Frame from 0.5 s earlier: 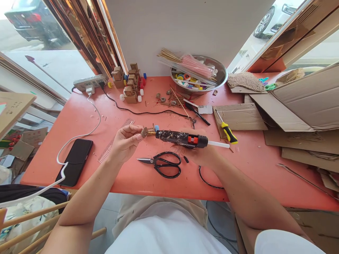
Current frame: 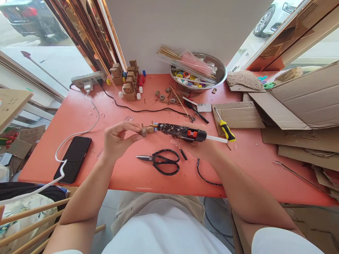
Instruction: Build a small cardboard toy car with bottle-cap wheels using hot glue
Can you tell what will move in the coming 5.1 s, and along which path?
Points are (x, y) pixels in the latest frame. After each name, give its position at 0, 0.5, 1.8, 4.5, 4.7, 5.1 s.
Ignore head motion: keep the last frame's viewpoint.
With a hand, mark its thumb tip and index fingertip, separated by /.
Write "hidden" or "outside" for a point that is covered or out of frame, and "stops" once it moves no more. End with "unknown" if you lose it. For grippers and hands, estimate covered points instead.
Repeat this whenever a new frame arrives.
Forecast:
black hot glue gun: (182, 132) (191, 123) (193, 124) hidden (248, 125) (248, 125)
left hand: (146, 134)/(139, 132) (147, 133)/(150, 138) (144, 130)/(143, 117) (133, 120)/(139, 122) (133, 121)/(137, 124) (135, 122)/(138, 126)
right hand: (162, 140)/(178, 139) (169, 131)/(182, 131) (171, 132)/(180, 128) unknown

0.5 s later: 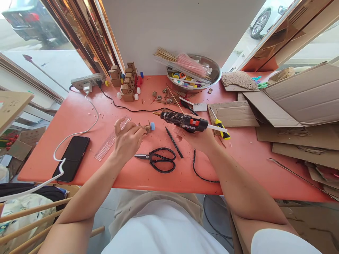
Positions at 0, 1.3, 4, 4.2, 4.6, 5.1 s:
black hot glue gun: (184, 121) (186, 122) hidden (242, 123) stops
black pen: (174, 143) (174, 143) (174, 143) (174, 143) (174, 143) (184, 132)
left hand: (145, 133)/(147, 138) (142, 130)/(141, 117) (131, 120)/(136, 122) (131, 120)/(134, 123) (132, 122)/(136, 126) (136, 124)/(136, 117)

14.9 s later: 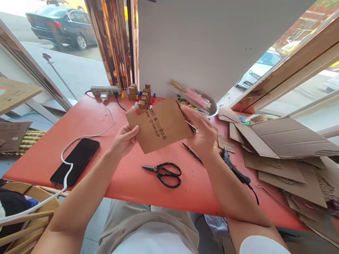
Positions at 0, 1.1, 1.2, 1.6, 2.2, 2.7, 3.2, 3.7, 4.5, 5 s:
notched cardboard sheet with printed text: (160, 125) (146, 108) (145, 107) (139, 111) (154, 117) (155, 116) (166, 123) (168, 125) (169, 126) (167, 121)
left hand: (139, 126)/(140, 125) (129, 119)/(130, 119) (128, 119)/(129, 119) (124, 116)/(119, 121) (138, 125)/(135, 123) (137, 125)/(136, 123) (146, 127)/(148, 127) (146, 128)/(148, 133) (147, 129)/(147, 133) (145, 120)/(144, 119)
right hand: (179, 121)/(174, 112) (154, 115)/(163, 117) (153, 115)/(162, 117) (160, 116)/(162, 115) (168, 127)/(172, 127) (167, 126)/(167, 124) (176, 128)/(178, 131) (177, 131)/(181, 135) (177, 133)/(182, 138) (174, 128)/(173, 131)

